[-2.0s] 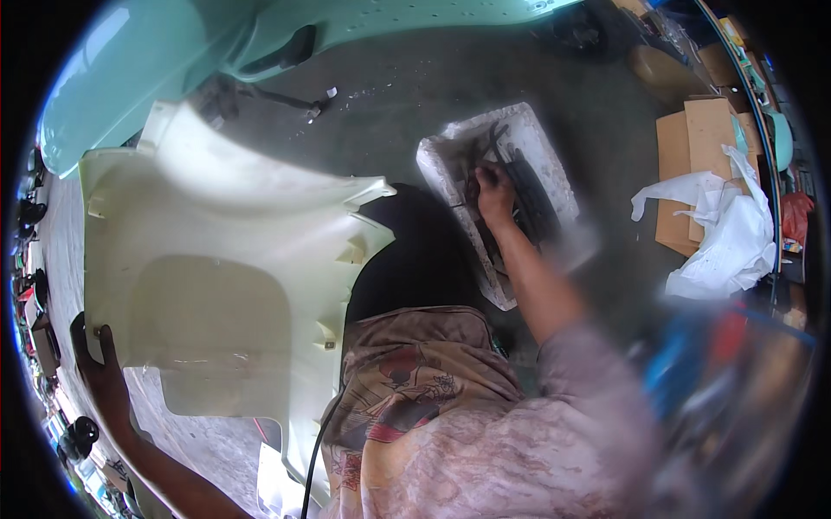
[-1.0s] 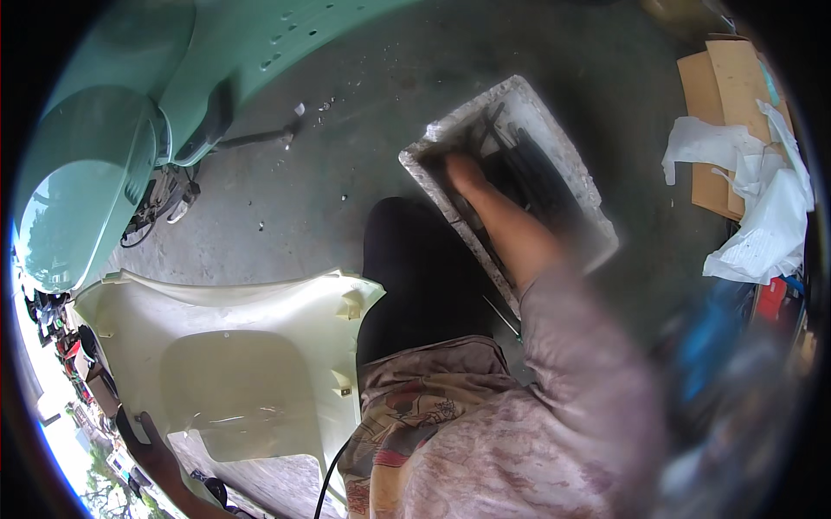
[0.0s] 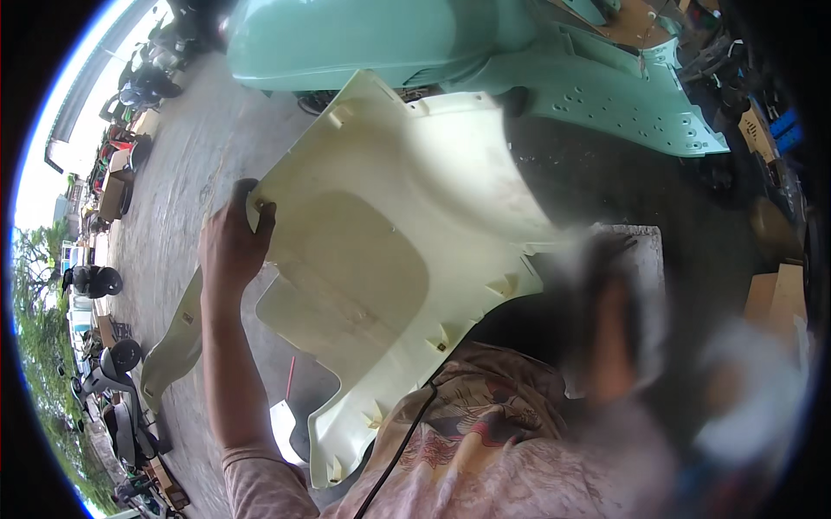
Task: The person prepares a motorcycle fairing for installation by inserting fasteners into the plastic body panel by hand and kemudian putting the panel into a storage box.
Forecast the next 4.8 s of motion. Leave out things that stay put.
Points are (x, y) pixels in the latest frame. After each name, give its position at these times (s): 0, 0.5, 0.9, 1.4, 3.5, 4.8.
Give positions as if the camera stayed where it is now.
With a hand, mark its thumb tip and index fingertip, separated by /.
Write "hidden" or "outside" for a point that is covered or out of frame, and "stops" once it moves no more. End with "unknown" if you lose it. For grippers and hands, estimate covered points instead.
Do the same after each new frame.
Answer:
cream plastic fairing panel: (383, 240) (369, 248) (362, 246) (382, 257) (384, 250) (371, 268)
left hand: (267, 208)/(255, 191) (277, 202)/(264, 189) (288, 205)/(277, 193) (290, 198)/(276, 184) (291, 204)/(278, 190) (297, 216)/(285, 201)
right hand: (610, 265)/(610, 268) (607, 263)/(605, 256) (433, 351)/(435, 341) (444, 313)/(439, 307) (517, 275)/(523, 270) unknown

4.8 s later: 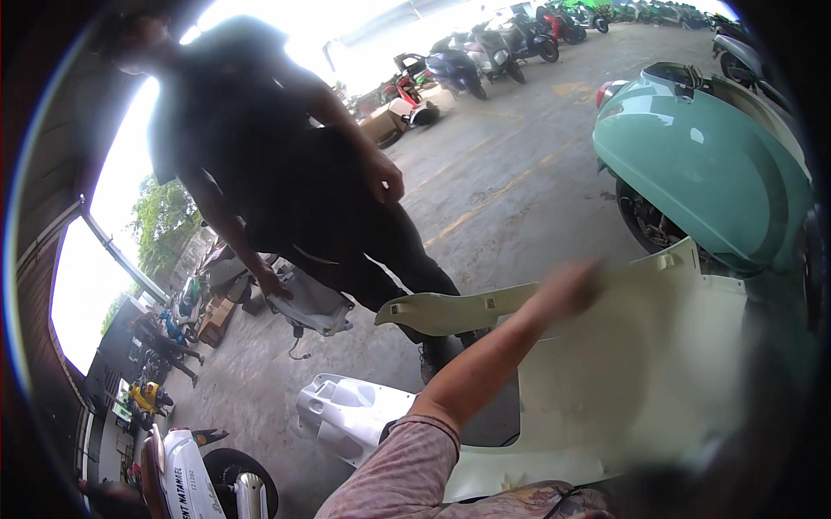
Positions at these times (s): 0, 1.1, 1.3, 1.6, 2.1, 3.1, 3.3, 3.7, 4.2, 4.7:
cream plastic fairing panel: (617, 363) (633, 370) (633, 369) (633, 370) (639, 376) (640, 381) (634, 364) (641, 363) (632, 370) (621, 374)
left hand: (599, 286)/(595, 268) (603, 272)/(599, 256) (603, 273)/(600, 255) (606, 275)/(603, 257) (626, 281)/(628, 262) (644, 288)/(646, 271) (623, 284)/(623, 267) (628, 283)/(627, 267) (631, 279)/(632, 262) (630, 276)/(629, 260)

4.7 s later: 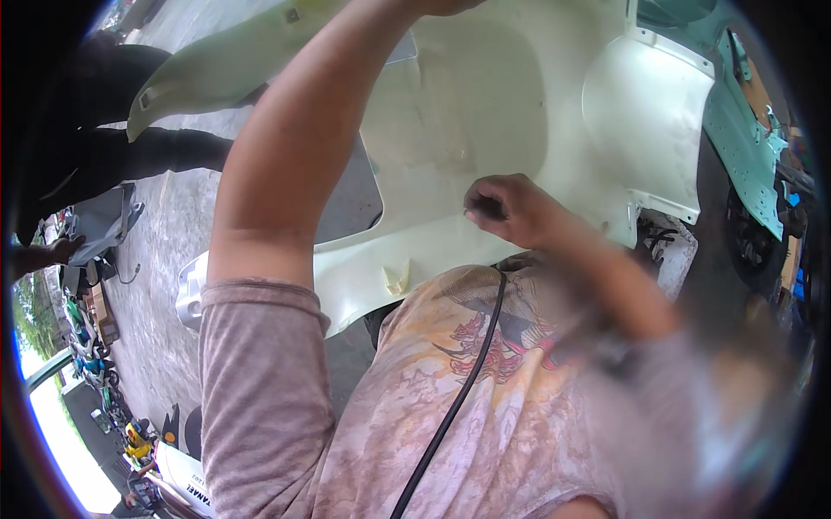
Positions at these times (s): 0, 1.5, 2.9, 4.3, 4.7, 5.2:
cream plastic fairing panel: (500, 110) (480, 116) (494, 117) (500, 90) (519, 92) (549, 107)
right hand: (475, 217)/(478, 211) (410, 291)/(407, 285) (391, 254)/(396, 255) (424, 283)/(416, 283) (680, 124)/(711, 108) (679, 181)/(676, 190)

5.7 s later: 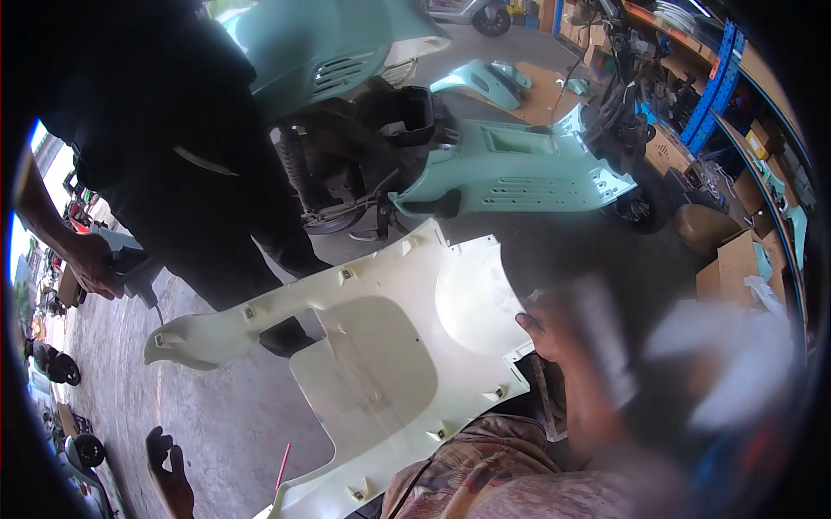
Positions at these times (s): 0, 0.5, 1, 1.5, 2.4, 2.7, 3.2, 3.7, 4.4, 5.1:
cream plastic fairing panel: (390, 357) (386, 364) (391, 363) (383, 380) (391, 369) (388, 375) (386, 368) (394, 371) (326, 382) (329, 395)
left hand: (175, 452)/(164, 434) (236, 518)/(249, 483) outside/(230, 513) (177, 478)/(211, 435) (182, 455)/(220, 427) (192, 479)/(224, 456) (207, 491)/(232, 477) (208, 482)/(233, 479) (180, 495)/(223, 502) (187, 500)/(229, 506)
right hand: (516, 316)/(522, 314) (502, 311)/(505, 311) (495, 298)/(495, 298) (567, 339)/(567, 336) (519, 332)/(522, 330) (534, 325)/(537, 320) (550, 338)/(553, 331) (560, 322)/(562, 317) (346, 417)/(337, 399) (256, 505)/(249, 502)

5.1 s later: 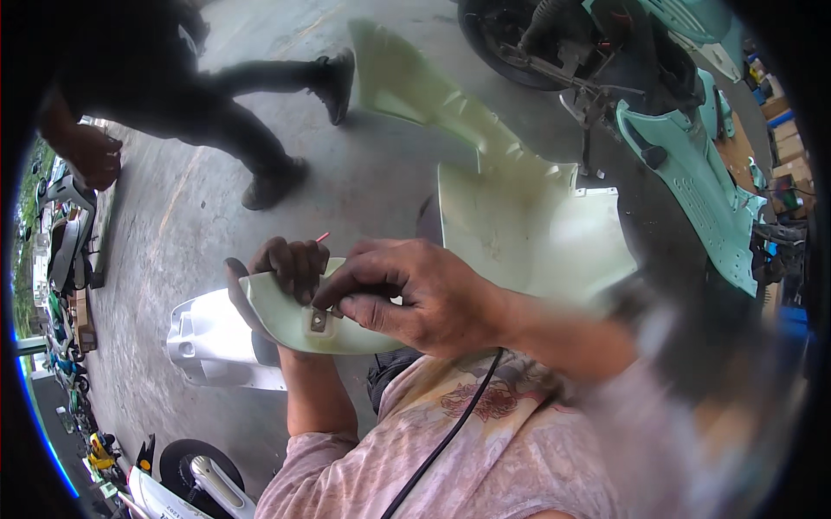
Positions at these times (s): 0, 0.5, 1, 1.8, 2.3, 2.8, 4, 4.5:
cream plastic fairing panel: (513, 227) (519, 230) (525, 239) (501, 247) (504, 246) (521, 238) (496, 237) (496, 226)
small metal clip fastener: hidden hidden hidden (566, 177) (568, 176) hidden (531, 149) (532, 126)
left hand: (221, 258)/(280, 286) (213, 295)/(255, 311) (198, 303)/(227, 309) (204, 300)/(229, 301) (207, 301)/(230, 299) (202, 290)/(225, 286) (525, 133)/(504, 118) (526, 119)/(514, 118)
right hand: (352, 311)/(333, 300) (384, 273)/(381, 256) (631, 264)/(629, 255) (571, 175)/(571, 174) (571, 170)/(573, 168) (556, 142)/(549, 134) (538, 146)/(534, 145) (541, 126)/(537, 125)

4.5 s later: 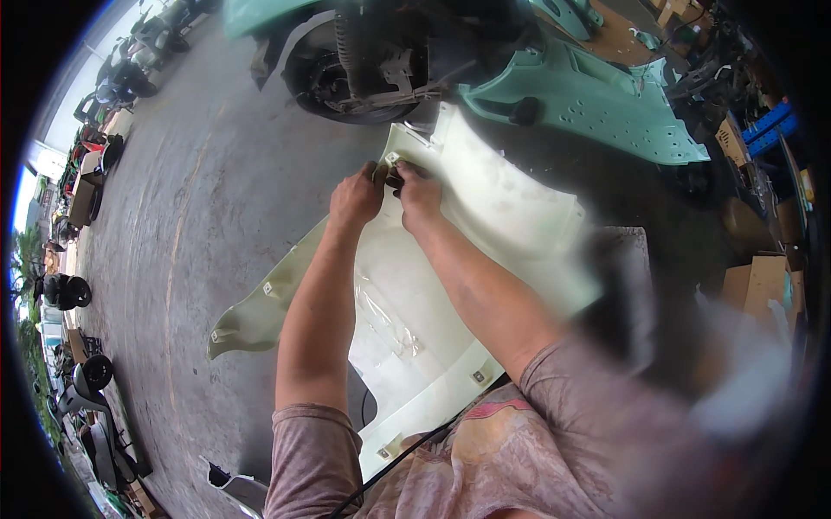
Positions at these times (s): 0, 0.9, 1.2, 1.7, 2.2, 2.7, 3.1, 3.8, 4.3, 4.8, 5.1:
cream plastic fairing panel: (415, 279) (423, 280) (420, 278) (419, 273) (419, 271) (416, 269) (413, 277) (444, 263) (432, 264) (437, 262) (406, 268)
small metal clip fastener: (393, 169) (401, 151) (402, 154) (402, 149) (396, 140) (394, 135) (388, 146) (435, 110) (445, 137) hidden hidden
left hand: (382, 168)/(375, 171) (381, 169)/(379, 170) (386, 167)/(378, 168) (383, 162)/(376, 165) (377, 155)/(373, 156) (377, 157)/(371, 155) (367, 162)/(364, 162) (403, 127)/(402, 123) (397, 128)/(394, 127) (378, 136)/(373, 137) (366, 150)/(361, 149)
right hand: (400, 163)/(398, 163) (406, 152)/(403, 151) (410, 153)/(405, 150) (409, 148)/(404, 145) (401, 139)/(398, 139) (397, 131)/(397, 136) (391, 142)/(389, 147) (435, 111)/(429, 110) (445, 129)/(441, 128) (423, 133)/(413, 141) (400, 147)/(394, 156)

